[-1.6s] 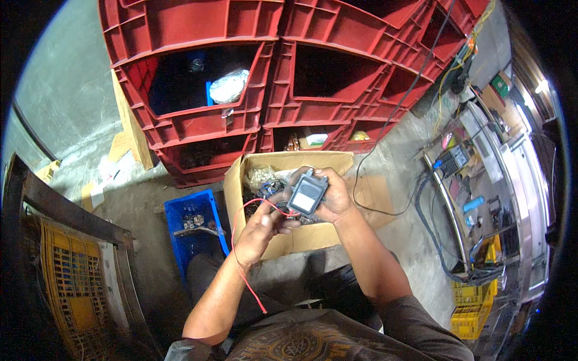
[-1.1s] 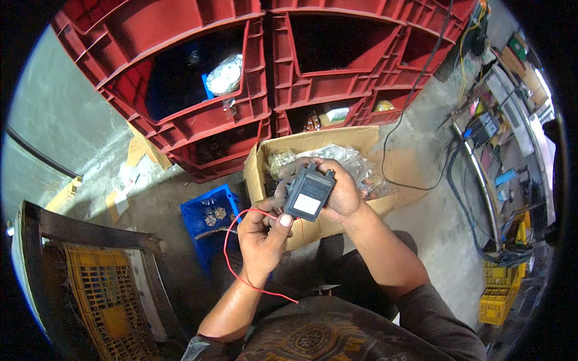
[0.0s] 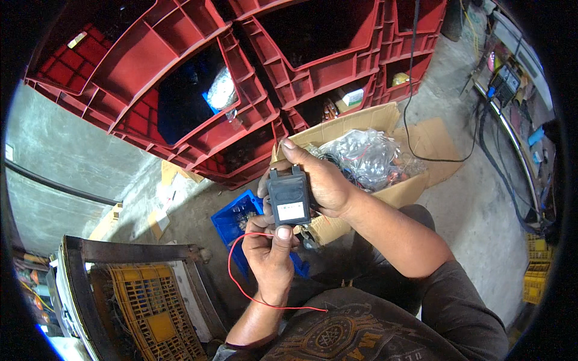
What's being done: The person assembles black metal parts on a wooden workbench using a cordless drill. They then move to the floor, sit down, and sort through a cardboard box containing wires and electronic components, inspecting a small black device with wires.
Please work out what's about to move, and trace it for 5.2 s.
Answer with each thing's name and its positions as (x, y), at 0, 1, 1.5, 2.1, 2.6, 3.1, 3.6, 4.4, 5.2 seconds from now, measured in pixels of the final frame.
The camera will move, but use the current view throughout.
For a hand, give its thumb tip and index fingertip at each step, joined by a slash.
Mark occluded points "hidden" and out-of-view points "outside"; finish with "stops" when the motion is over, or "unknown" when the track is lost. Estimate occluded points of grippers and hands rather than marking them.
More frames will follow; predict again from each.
black power adapter with red wires: (289, 197) (284, 204) (280, 210) (296, 163) (365, 90) (363, 90) (365, 89) (380, 89) (387, 94)
left hand: (283, 228)/(274, 218) (275, 227)/(265, 205) (271, 228)/(265, 205) (250, 215)/(255, 204) (246, 213)/(257, 211) (252, 216)/(260, 210) (244, 216)/(253, 212) (346, 253)/(342, 237) (312, 203)/(312, 207)
right hand: (287, 138)/(262, 190) (293, 149)/(253, 200) (279, 167)/(248, 206) (303, 123)/(267, 150) (390, 68)/(364, 72) (389, 66)/(365, 70) (391, 65)/(361, 70) (386, 68)/(378, 75) (374, 93)/(381, 91)

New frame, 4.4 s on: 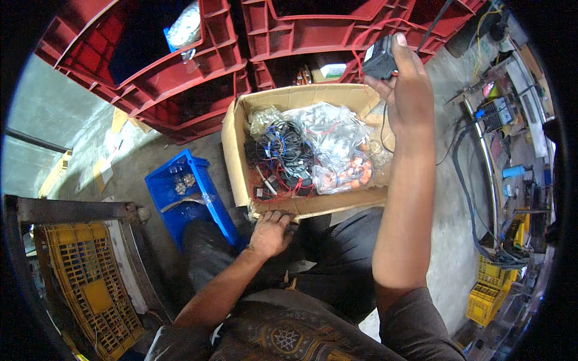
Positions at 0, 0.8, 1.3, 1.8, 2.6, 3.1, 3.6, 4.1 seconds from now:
black power adapter with red wires: (380, 60) (389, 68) (358, 52) (260, 122) (197, 230) (206, 161) (210, 175) (219, 167)
white connector with two white leads: (268, 185) (268, 185) (230, 190) (213, 220) (145, 189) (165, 243) (159, 228) (178, 245)
left hand: (292, 235)/(290, 216) (263, 171)/(263, 176) (229, 150)/(230, 161) (215, 196)/(217, 200) (159, 90)/(193, 99) (147, 136)/(172, 125) (159, 190)/(166, 175) (166, 182)/(161, 159)
right hand: (398, 38)/(381, 45) (375, 59)/(381, 63) (343, 47)/(348, 53) (265, 86)/(226, 91) (201, 267)/(206, 224) (199, 221)/(186, 145) (203, 222)/(184, 124) (209, 218)/(191, 125)

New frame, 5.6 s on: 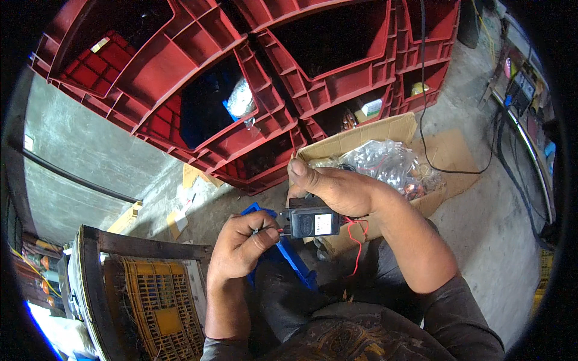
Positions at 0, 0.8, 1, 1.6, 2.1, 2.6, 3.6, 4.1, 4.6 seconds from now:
black power adapter with red wires: (313, 221) (318, 224) (317, 221) (323, 225) (323, 219) (327, 212) (333, 198) (335, 193) (334, 187)
white connector with two white leads: (267, 232) (272, 235) (273, 234) (280, 241) (283, 239) (286, 234) (295, 222) (283, 226) (292, 216)
left hand: (275, 231)/(273, 238) (284, 237)/(280, 240) (284, 234)/(280, 234) (294, 235)/(290, 233) (299, 231)/(293, 230) (302, 226)/(297, 224) (307, 217)/(304, 207) (257, 203)/(267, 197) (275, 192)/(276, 188)
right hand: (291, 164)/(297, 213) (282, 187)/(335, 212) (281, 186)/(333, 206) (289, 208)/(310, 211) (292, 200)/(314, 206) (297, 191)/(314, 199) (311, 191)/(318, 190) (309, 174)/(319, 178) (309, 167)/(317, 172)

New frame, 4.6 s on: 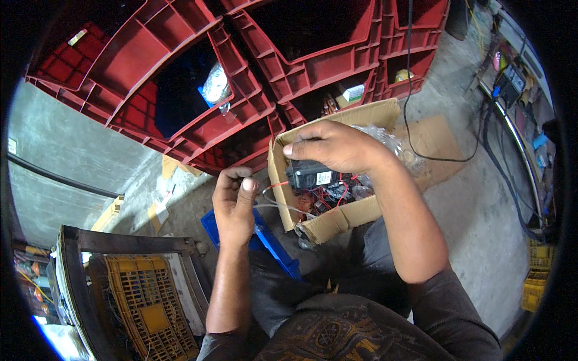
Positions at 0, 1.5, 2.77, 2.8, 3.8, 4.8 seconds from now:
black power adapter with red wires: (313, 173) (309, 182) (295, 191) (295, 191) (366, 104) (372, 91)
white connector with two white leads: (269, 205) (287, 215) (286, 218) (287, 218) (301, 126) (331, 121)
left hand: (250, 179)/(251, 175) (278, 191)/(276, 188) (273, 199)/(270, 197) (273, 199)/(270, 197) (351, 238)/(340, 224) (344, 223)/(343, 216)
right hand: (286, 152)/(295, 157) (285, 168)/(290, 165) (274, 179)/(284, 179) (274, 180)/(284, 179) (369, 71)/(358, 88) (380, 64)/(369, 78)

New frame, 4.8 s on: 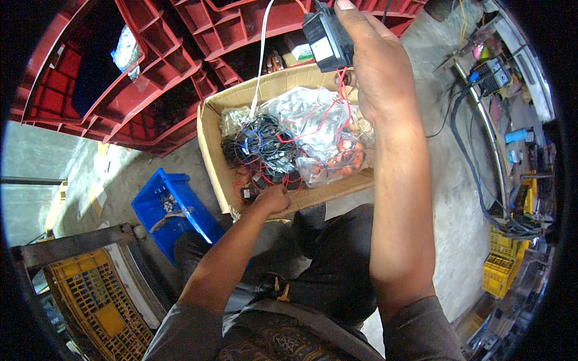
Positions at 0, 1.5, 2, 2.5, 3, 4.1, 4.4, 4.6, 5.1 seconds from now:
black power adapter with red wires: (327, 41) (301, 46) (289, 47) (287, 56) (300, 56) (244, 94) (249, 92) (245, 94) (267, 70)
white connector with two white leads: (258, 81) (258, 74) (249, 69) (214, 82) (224, 102) (160, 110) (162, 110) (159, 110) (161, 118)
left hand: (286, 199)/(285, 191) (345, 210)/(344, 198) (318, 185)/(313, 178) (258, 157)/(258, 153) (233, 103)/(236, 106) (145, 100)/(173, 90) (142, 99)/(172, 87) (142, 99)/(171, 88) (143, 102)/(168, 95)
right hand: (344, 4)/(324, 22) (302, 9)/(296, 35) (292, 10)/(282, 32) (305, 14)/(281, 29) (322, 1)/(288, 24) (222, 80)/(210, 74) (225, 81)/(217, 76) (220, 83)/(216, 80) (267, 21)/(234, 47)

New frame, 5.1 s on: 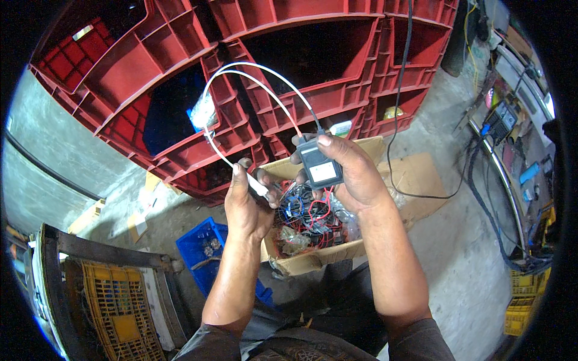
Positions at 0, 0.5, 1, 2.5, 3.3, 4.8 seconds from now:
black power adapter with red wires: (320, 162) (321, 156) (319, 150) (382, 125) (368, 127) (364, 130)
white connector with two white leads: (250, 180) (256, 183) (277, 191) (336, 139) (327, 137) (333, 133)
bundle of black and blue wires: (304, 208) (304, 208) (304, 208) (334, 228) (327, 231) (327, 231)
small yellowish plastic bag of parts: (294, 241) (294, 241) (294, 241) (301, 240) (303, 254) hidden
left hand: (232, 165)/(249, 163) (243, 167)/(256, 160) (290, 199)/(282, 185) (344, 251)/(341, 245) (307, 215)/(298, 215) (305, 224)/(296, 227)
right hand: (321, 135)/(300, 144) (328, 124)/(303, 138) (303, 156)/(311, 149) (393, 104)/(383, 106) (374, 109)/(369, 109) (361, 112)/(359, 120)

